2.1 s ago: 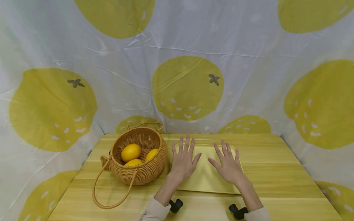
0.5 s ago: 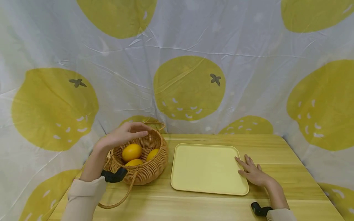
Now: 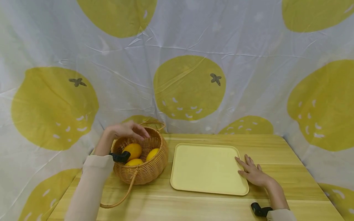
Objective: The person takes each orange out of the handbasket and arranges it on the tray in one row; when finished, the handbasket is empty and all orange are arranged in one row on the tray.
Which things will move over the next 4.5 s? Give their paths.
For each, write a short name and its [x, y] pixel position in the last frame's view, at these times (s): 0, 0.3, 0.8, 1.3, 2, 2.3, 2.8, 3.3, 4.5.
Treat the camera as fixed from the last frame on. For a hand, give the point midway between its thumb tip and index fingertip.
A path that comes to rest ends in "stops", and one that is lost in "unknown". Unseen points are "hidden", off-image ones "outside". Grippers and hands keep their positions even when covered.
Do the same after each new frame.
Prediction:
orange: [133, 152] [133, 152] [133, 152] [137, 150] [141, 149] stops
left hand: [143, 139] [138, 144] [135, 149] [139, 148] [143, 144] [144, 145] [143, 146] [143, 149] [143, 145]

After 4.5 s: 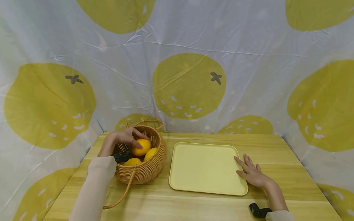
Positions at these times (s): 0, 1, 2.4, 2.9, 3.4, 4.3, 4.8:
orange: [142, 147] [152, 136] [185, 151] [184, 151] stops
left hand: [141, 144] [147, 135] [184, 147] [180, 146] [180, 146] [178, 145] [177, 144]

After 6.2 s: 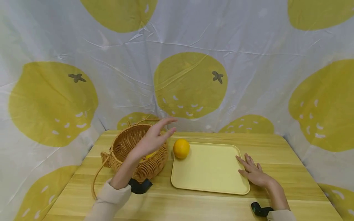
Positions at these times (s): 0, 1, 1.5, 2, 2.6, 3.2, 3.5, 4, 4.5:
orange: [151, 155] [151, 155] [151, 153] [150, 153] [149, 153] [148, 152] [148, 153] [146, 149] [145, 149]
left hand: [173, 125] [150, 144] [150, 147] [147, 149] [148, 149] [147, 148] [148, 150] [146, 146] [145, 146]

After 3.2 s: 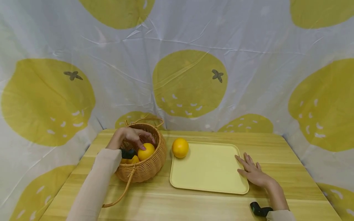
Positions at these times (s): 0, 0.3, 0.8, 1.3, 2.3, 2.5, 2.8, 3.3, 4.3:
orange: [146, 152] [146, 152] [144, 149] [143, 149] [142, 146] [143, 143] [139, 137] [151, 128] [196, 141]
left hand: [146, 148] [146, 150] [144, 145] [144, 146] [143, 144] [144, 141] [141, 134] [145, 124] [193, 137]

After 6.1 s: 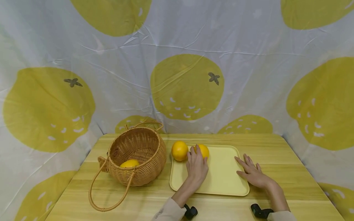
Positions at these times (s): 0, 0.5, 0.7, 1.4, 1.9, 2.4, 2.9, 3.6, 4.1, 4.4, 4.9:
left hand: [198, 151] [195, 150] [193, 149] [195, 148] [195, 148] [194, 145] [155, 127] [142, 142] [136, 152] [134, 156] [132, 162]

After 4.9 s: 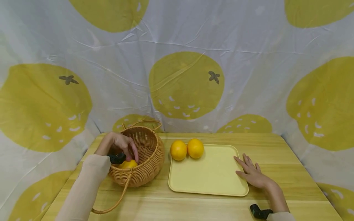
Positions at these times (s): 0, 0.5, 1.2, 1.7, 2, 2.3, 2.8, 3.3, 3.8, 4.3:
orange: [128, 165] [128, 164] [132, 161] [137, 155] [138, 153] [139, 152] stops
left hand: [130, 162] [129, 164] [133, 156] [138, 149] [139, 148] stops

